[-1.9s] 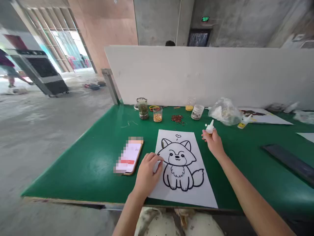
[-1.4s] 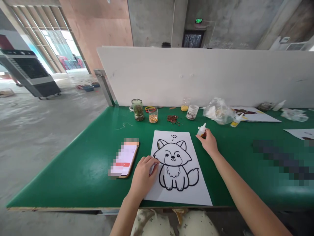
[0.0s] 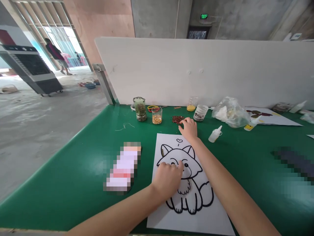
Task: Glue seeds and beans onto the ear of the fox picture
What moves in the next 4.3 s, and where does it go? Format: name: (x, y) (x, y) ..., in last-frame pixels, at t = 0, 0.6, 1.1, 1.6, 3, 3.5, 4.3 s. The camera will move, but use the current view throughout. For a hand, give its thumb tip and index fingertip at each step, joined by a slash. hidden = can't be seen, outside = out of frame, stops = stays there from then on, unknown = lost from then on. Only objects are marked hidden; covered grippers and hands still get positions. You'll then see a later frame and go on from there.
small red bean: hidden hidden (175, 123) (164, 145) (164, 146) (164, 146) hidden
left hand: (175, 174)/(181, 163) (182, 179)/(186, 169) stops
right hand: (180, 126)/(180, 124) (181, 124)/(180, 125) (176, 125)/(175, 127) (164, 145)/(165, 147) (165, 146)/(165, 147) (165, 145)/(164, 146) (171, 129)/(171, 130)

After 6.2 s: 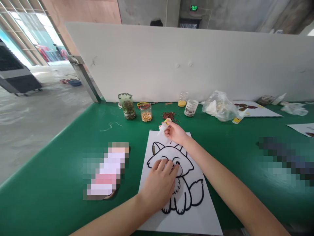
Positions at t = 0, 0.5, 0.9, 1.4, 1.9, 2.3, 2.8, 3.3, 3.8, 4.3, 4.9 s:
small white glue bottle with yellow label: (164, 127) (160, 129) (158, 130) (158, 131) (158, 131) (158, 131) (158, 131) (158, 131) (155, 130) (153, 127) (192, 115)
right hand: (165, 120)/(166, 124) (162, 125)/(161, 127) (158, 127)/(159, 128) (156, 128)/(159, 129) (155, 128)/(158, 129) (154, 128)/(158, 129) (155, 128)/(158, 129) (155, 129)/(158, 129) (150, 130)/(156, 131) (148, 130)/(154, 128) (190, 117)/(192, 115)

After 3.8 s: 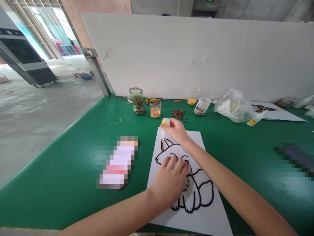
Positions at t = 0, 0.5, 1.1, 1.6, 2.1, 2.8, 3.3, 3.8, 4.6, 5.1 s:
small white glue bottle with yellow label: (165, 126) (164, 123) (203, 113) (203, 116) stops
small red bean: hidden hidden hidden hidden hidden (176, 127) (163, 136) (162, 141) stops
right hand: (161, 125)/(166, 127) (159, 125)/(164, 124) (202, 115)/(204, 114) (199, 119)/(202, 116) (220, 102)/(219, 98) (177, 126)/(176, 129) (163, 136)/(163, 138) (163, 140)/(162, 142) stops

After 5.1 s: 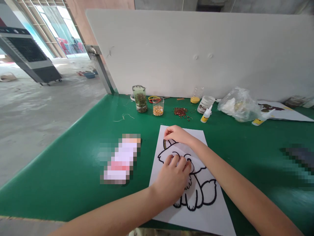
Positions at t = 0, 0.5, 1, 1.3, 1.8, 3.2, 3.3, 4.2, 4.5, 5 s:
small white glue bottle with yellow label: (206, 115) (206, 115) (206, 115) (206, 115) (206, 115) (199, 107) (198, 108) (179, 121) (176, 123) (176, 123)
right hand: (165, 138)/(165, 138) (165, 138)/(166, 139) (165, 138)/(166, 138) (165, 138)/(165, 139) (197, 120)/(191, 116) (205, 104)/(206, 106) (205, 103)/(205, 105) (180, 116)/(177, 120) (175, 122)/(174, 123) (173, 120)/(172, 122)

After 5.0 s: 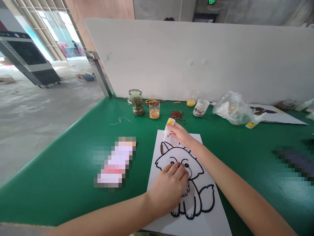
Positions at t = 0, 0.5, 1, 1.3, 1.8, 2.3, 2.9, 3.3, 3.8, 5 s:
small white glue bottle with yellow label: (169, 127) (167, 128) (167, 129) (167, 129) (167, 129) (166, 129) (164, 129) (163, 129) (160, 128) (197, 116)
right hand: (167, 123)/(167, 125) (166, 125)/(166, 128) (165, 126)/(165, 127) (165, 125)/(165, 126) (164, 125)/(166, 126) (163, 125)/(166, 127) (162, 127)/(165, 128) (161, 127)/(164, 128) (157, 129)/(163, 130) (194, 117)/(197, 113)

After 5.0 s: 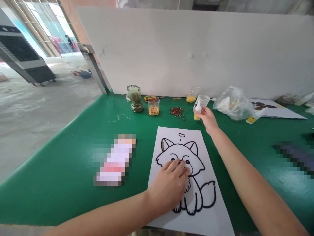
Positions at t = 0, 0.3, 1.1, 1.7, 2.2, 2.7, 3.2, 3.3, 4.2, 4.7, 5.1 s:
small red bean: hidden hidden hidden (181, 120) (171, 125) (162, 138) (162, 139) stops
right hand: (195, 113)/(197, 109) (192, 116)/(198, 111) (189, 117)/(185, 115) (183, 120)/(180, 121) (173, 126)/(172, 122) (164, 139)/(164, 136) (163, 139)/(163, 138) (163, 139)/(163, 138) (164, 139)/(162, 137) stops

